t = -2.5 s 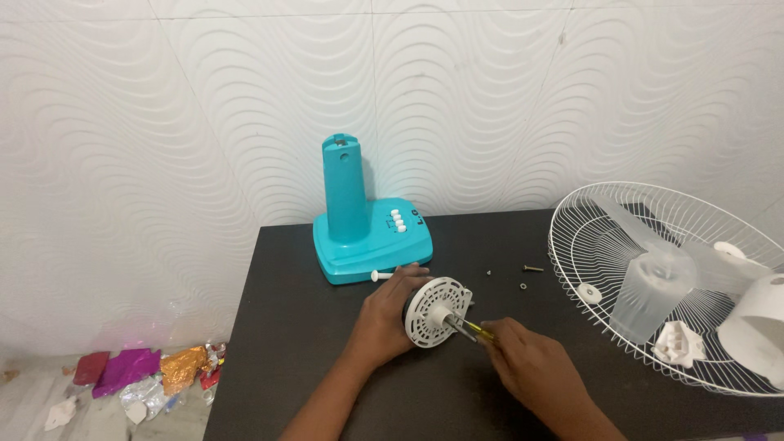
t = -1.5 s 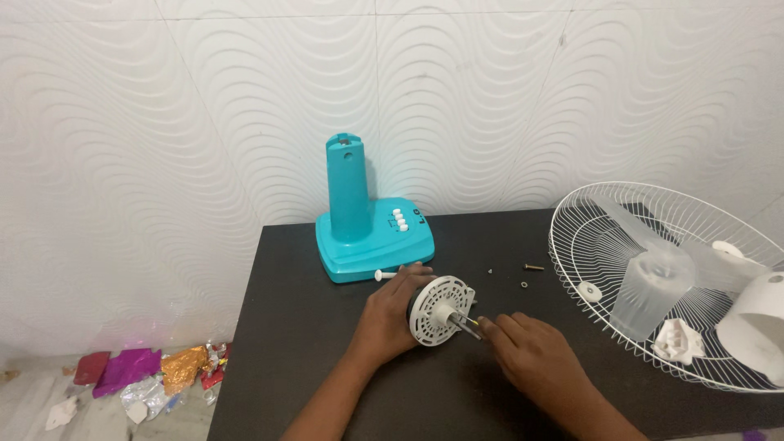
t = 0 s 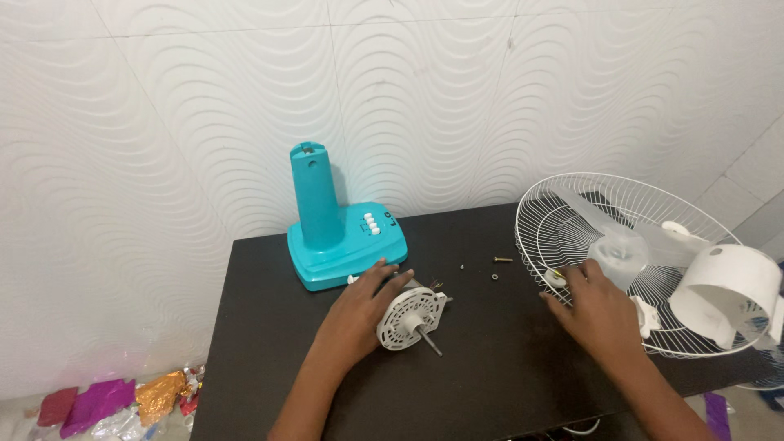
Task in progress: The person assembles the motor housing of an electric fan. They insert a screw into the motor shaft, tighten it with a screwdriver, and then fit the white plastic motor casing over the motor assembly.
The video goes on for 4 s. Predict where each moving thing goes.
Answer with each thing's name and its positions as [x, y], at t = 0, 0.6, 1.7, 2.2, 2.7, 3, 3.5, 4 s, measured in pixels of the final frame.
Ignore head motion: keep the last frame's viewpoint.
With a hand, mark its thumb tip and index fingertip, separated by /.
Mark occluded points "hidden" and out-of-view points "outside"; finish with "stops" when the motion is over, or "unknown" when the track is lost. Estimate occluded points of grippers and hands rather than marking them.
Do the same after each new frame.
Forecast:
yellow-handled screwdriver: [559, 274] [566, 304] [577, 317] [563, 300] [501, 292] [509, 303] stops
small metal screw: hidden hidden hidden hidden [398, 264] [414, 286] [431, 318] [428, 320]
left hand: [399, 326]/[408, 273] [441, 288]/[457, 257] [501, 247]/[504, 241] [476, 243]/[480, 234] [400, 264]/[392, 259] [414, 288]/[408, 281] [430, 315]/[428, 311] [391, 357]/[402, 285]
right hand: [547, 298]/[566, 274] [560, 310]/[566, 300] [568, 323]/[580, 312] [551, 304]/[556, 292] [502, 303]/[506, 287] [464, 306]/[462, 280] [434, 316]/[437, 305] [435, 318]/[436, 311]

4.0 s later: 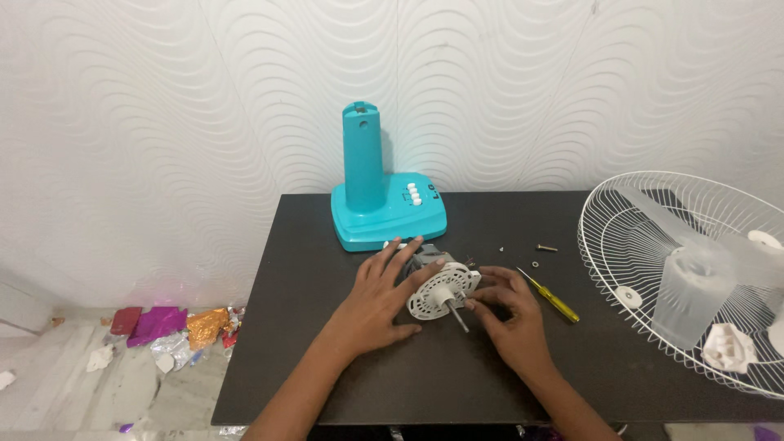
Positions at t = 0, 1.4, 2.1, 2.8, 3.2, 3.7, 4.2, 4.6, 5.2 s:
yellow-handled screwdriver: [551, 298] [551, 298] [551, 298] [551, 298] [551, 298] [551, 298] [547, 292] [550, 286] [477, 275]
small metal screw: [463, 303] [497, 273] hidden hidden hidden hidden hidden hidden hidden
left hand: [420, 333]/[443, 262] [452, 302]/[434, 250] [452, 304]/[446, 261] [454, 307]/[448, 265] [452, 301]/[450, 266] [449, 302]/[441, 262] [447, 301]/[435, 259] [439, 296]/[421, 250] [437, 294]/[421, 248]
right hand: [471, 302]/[473, 295] [503, 273]/[503, 260] [453, 306]/[453, 292] [450, 312]/[455, 300] [450, 314]/[462, 302] [453, 309]/[452, 296] [541, 286]/[541, 274] [556, 296]/[553, 284] [499, 287]/[486, 269]

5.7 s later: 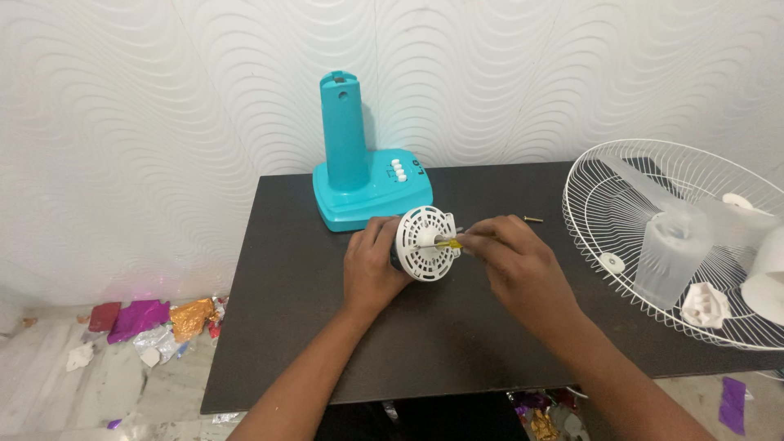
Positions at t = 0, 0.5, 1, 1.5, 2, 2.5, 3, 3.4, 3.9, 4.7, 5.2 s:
yellow-handled screwdriver: [451, 244] [458, 251] [459, 253] [454, 254] [453, 255] [458, 255] [457, 259] [456, 256] [455, 261] [452, 257] [451, 268]
right hand: [475, 254]/[462, 236] [461, 265]/[466, 243] [465, 267]/[474, 250] [461, 267]/[478, 255] [456, 269]/[475, 256] [463, 269]/[469, 247] [461, 270]/[473, 253] [465, 270]/[472, 251] [466, 274]/[478, 261] [457, 270]/[476, 263] [463, 282]/[469, 268]

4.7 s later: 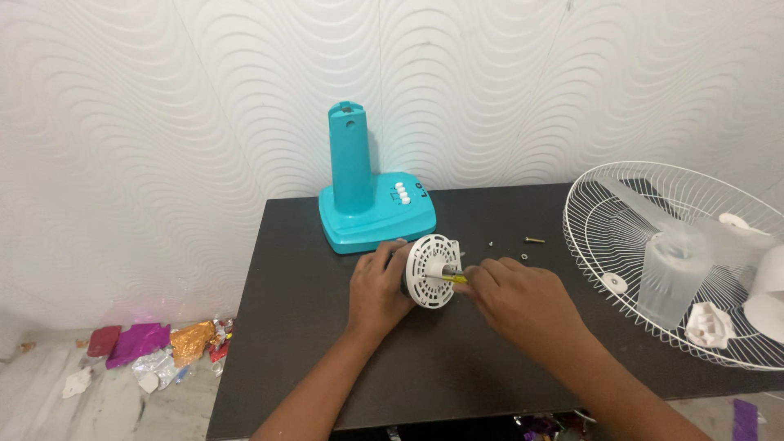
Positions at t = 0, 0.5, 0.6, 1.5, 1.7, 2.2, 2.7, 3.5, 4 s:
yellow-handled screwdriver: [457, 278] [456, 289] [455, 291] [460, 300] [461, 301] [472, 306] [459, 304] [460, 311] [500, 316]
right hand: [462, 291]/[480, 283] [468, 303]/[473, 288] [459, 306]/[470, 291] [466, 316]/[474, 296] [462, 308]/[467, 303] [471, 318]/[478, 300] [464, 321]/[467, 297] [464, 310]/[459, 333] [492, 325]/[487, 306]

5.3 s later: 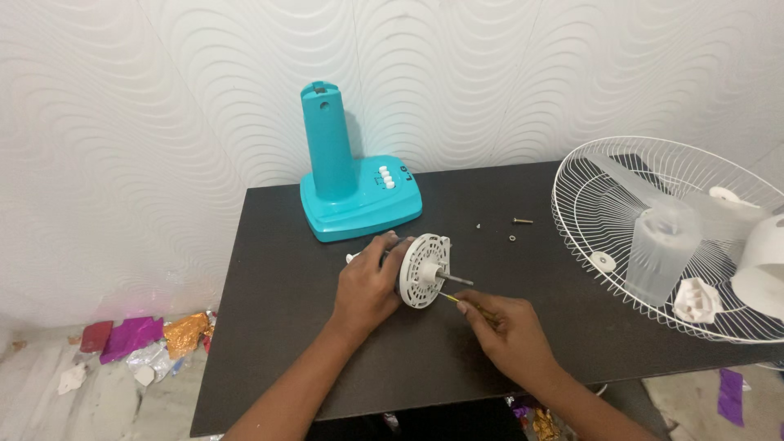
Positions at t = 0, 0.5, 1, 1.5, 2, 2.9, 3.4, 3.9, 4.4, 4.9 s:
yellow-handled screwdriver: [473, 307] [502, 288] [487, 280] [475, 280] [491, 291] [484, 283] [485, 283] [471, 277] [475, 276] [532, 280]
left hand: [413, 278]/[410, 238] [420, 286]/[406, 242] stops
right hand: [463, 310]/[459, 300] [488, 292]/[485, 275] [484, 290]/[475, 269] [481, 293]/[476, 276] [489, 293]/[483, 281] [480, 286]/[470, 273] [481, 284]/[472, 271] [485, 288]/[474, 269] [487, 266]/[481, 279] [531, 292]/[532, 274]

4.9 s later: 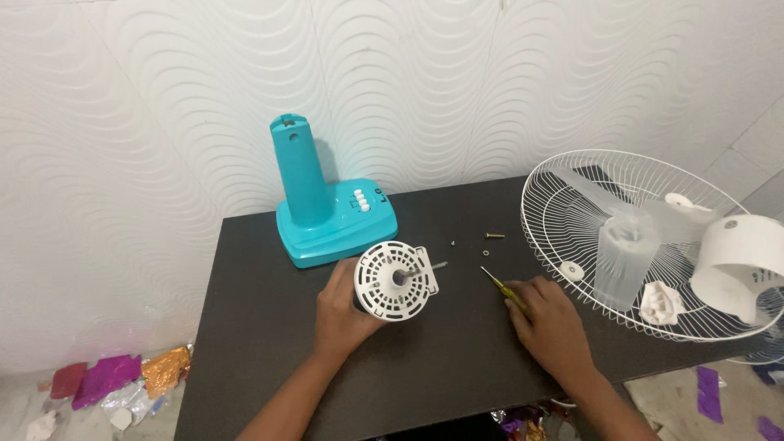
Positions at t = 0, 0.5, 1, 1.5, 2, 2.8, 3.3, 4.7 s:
fan motor with white vented plate: [392, 282] [366, 261] [377, 263] [424, 281] [424, 301] [416, 294] [416, 294] [423, 287]
white plastic motor casing: [740, 265] [740, 265] [744, 262] [728, 211] [432, 243] [330, 292] [280, 281] [318, 294]
left hand: [402, 306]/[375, 263] [388, 293]/[359, 257] [394, 291]/[362, 250] [409, 302]/[410, 262] [397, 319]/[403, 261] [340, 317]/[299, 250] [301, 315]/[244, 265] [324, 334]/[296, 264]
right hand: [510, 303]/[509, 285] [506, 305]/[513, 282] [749, 286]/outside [735, 236]/[747, 211] [496, 219]/[485, 196] [425, 259]/[408, 223] [447, 355]/[471, 251] [417, 323]/[439, 246]

